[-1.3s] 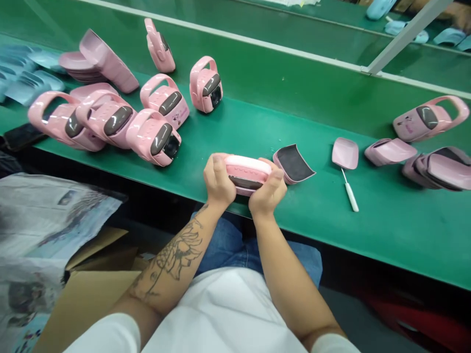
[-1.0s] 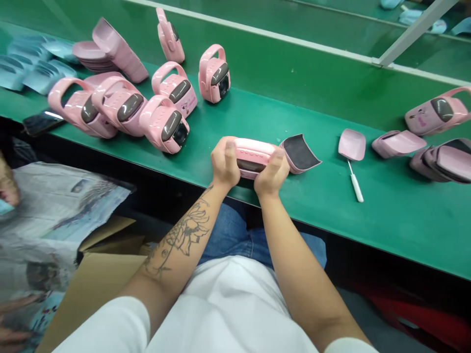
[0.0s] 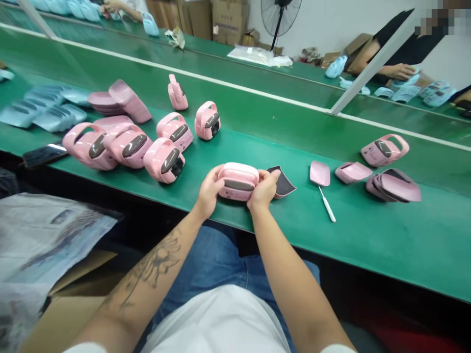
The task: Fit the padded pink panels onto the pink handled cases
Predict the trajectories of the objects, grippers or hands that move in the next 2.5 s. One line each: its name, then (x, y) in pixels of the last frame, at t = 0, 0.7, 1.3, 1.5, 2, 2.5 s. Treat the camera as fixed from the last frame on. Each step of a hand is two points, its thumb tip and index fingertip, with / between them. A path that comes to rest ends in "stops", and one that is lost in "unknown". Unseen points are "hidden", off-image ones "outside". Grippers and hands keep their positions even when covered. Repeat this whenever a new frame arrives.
pink handled case: (238, 182) (245, 200) (252, 201) (254, 198) (254, 196) (249, 185)
left hand: (228, 175)/(230, 168) (236, 222)/(238, 184) (250, 222)/(243, 178) (250, 215)/(243, 179) (252, 210)/(243, 177) (229, 175)/(235, 171)
right hand: (281, 168)/(254, 174) (266, 219)/(275, 184) (256, 216)/(269, 196) (260, 212)/(270, 195) (261, 207)/(271, 193) (261, 205)/(277, 178)

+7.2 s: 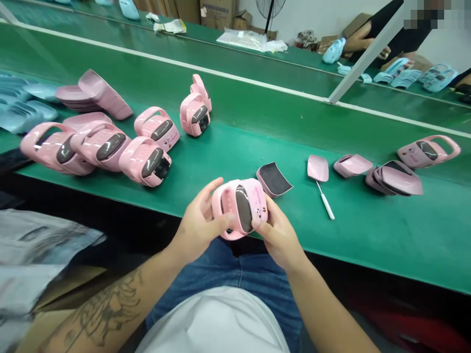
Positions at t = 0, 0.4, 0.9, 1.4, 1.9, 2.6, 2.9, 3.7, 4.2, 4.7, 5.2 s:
pink handled case: (239, 208) (241, 207) (236, 211) (236, 207) (236, 204) (253, 201) (257, 159) (299, 112) stops
pink handled case: (201, 89) (201, 89) (201, 89) (201, 89) (201, 89) (201, 89) (201, 89) (223, 124) (238, 148) (245, 156) (237, 138)
padded pink panel: (274, 178) (274, 178) (274, 178) (274, 178) (274, 178) (274, 178) (274, 178) (274, 178) (273, 175) (275, 177) (283, 145)
left hand: (239, 212)/(224, 178) (237, 229)/(240, 192) (228, 235)/(229, 192) (232, 228)/(230, 194) (226, 222)/(229, 184) (245, 221)/(248, 184) (240, 164)/(234, 141) unknown

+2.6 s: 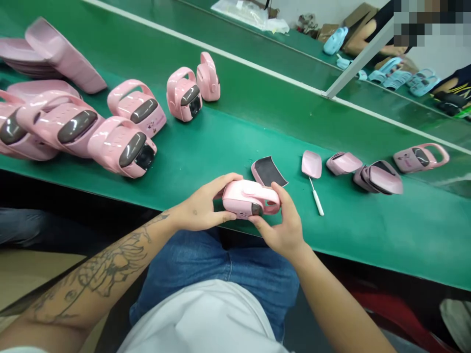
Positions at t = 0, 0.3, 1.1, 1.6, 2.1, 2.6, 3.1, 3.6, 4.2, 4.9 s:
pink handled case: (249, 199) (255, 154) (299, 105) stops
pink handled case: (208, 77) (208, 77) (224, 115) (235, 141) (241, 150) (233, 129) (222, 103) (233, 94) (217, 130) (199, 233)
padded pink panel: (269, 172) (269, 172) (269, 172) (269, 171) (271, 174) (283, 141) (250, 126) (256, 120) (281, 134) (258, 209)
left hand: (239, 220)/(244, 180) (237, 158)/(230, 132) unknown
right hand: (250, 217)/(272, 184) (255, 157)/(273, 124) (282, 117)/(278, 110) (274, 158)/(270, 161) (267, 158)/(269, 157) (293, 145)/(297, 143) (260, 131)/(258, 134) (270, 126)/(240, 134) (294, 136)/(260, 138) (287, 221)/(256, 187)

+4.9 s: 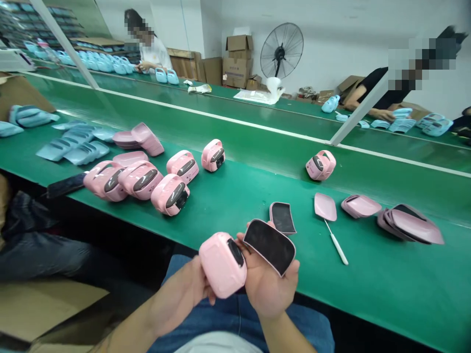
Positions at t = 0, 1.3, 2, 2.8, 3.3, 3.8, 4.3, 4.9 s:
pink handled case: (222, 264) (232, 277) (237, 271) (241, 272) (243, 271) (245, 276) (241, 272) (242, 261)
padded pink panel: (269, 246) (248, 286) (249, 281) (253, 284) (254, 284) (255, 286) (252, 287) (251, 273)
left hand: (209, 251)/(229, 254) (247, 282)/(245, 255) (251, 273)/(250, 251) (260, 279)/(251, 248) (260, 279)/(245, 245) (261, 291)/(246, 250) (257, 273)/(247, 251) (250, 302)/(240, 237)
right hand: (299, 262)/(270, 227) (232, 328)/(252, 259) (232, 327)/(255, 250) (237, 318)/(257, 254) (237, 315)/(257, 261) (235, 328)/(256, 267) (237, 315)/(256, 255) (237, 310)/(263, 252)

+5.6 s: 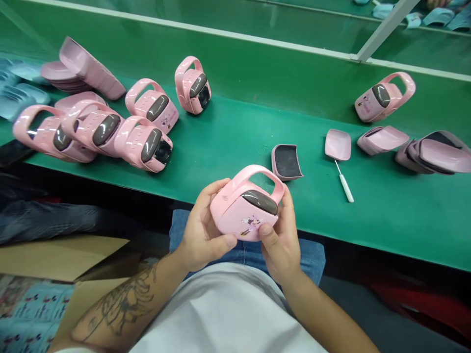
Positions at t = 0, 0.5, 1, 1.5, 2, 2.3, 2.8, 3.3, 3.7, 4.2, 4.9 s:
pink handled case: (247, 204) (244, 206) (243, 199) (244, 192) hidden hidden hidden (325, 41) (381, 13) stops
padded pink panel: (245, 220) (238, 223) (241, 219) (245, 212) hidden hidden hidden (314, 56) (357, 38) stops
padded pink panel: (286, 162) (286, 162) (286, 162) (286, 162) (286, 162) (286, 162) (286, 162) (286, 162) (283, 160) (288, 158) (264, 163)
left hand: (241, 236)/(231, 181) (239, 219)/(235, 185) (208, 183)/(231, 182) unknown
right hand: (262, 226)/(279, 181) (253, 229)/(271, 183) (245, 222)/(257, 181) (282, 194)/(259, 168) (293, 165)/(258, 158) (303, 155)/(270, 149) (292, 165)/(275, 159) (319, 53)/(323, 58) (312, 105)/(311, 102) (297, 167)/(296, 172) (300, 150)/(263, 148)

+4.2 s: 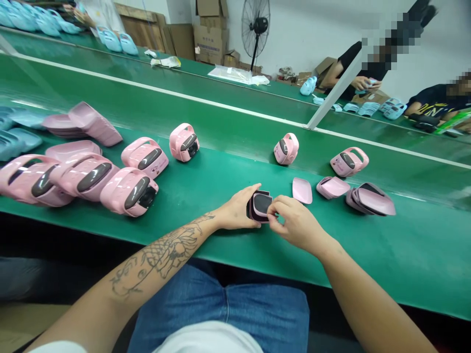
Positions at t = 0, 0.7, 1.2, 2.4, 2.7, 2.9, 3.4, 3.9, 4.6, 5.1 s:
pink handled case: (184, 142) (184, 142) (185, 137) (217, 257) (211, 250) (202, 252) (206, 261) (210, 258) (216, 259) (218, 258)
padded pink panel: (263, 205) (239, 214) (251, 225) (273, 229) (262, 233) (242, 256) (218, 267) (219, 269) (223, 272) (223, 271)
left hand: (260, 227)/(261, 185) (223, 201)/(223, 221) (188, 141)/(179, 131) (195, 266)/(197, 228) (188, 231)/(197, 217) (186, 226)/(202, 221) (204, 242)/(211, 226) (220, 258)/(216, 229) (227, 262)/(221, 230) (233, 264)/(224, 231)
right hand: (271, 214)/(269, 218) (268, 203)/(240, 199) (272, 218)/(248, 211) (299, 236)/(271, 214) (293, 241)/(262, 215) (253, 289)/(249, 223) (215, 305)/(223, 239) (212, 310)/(224, 242) stops

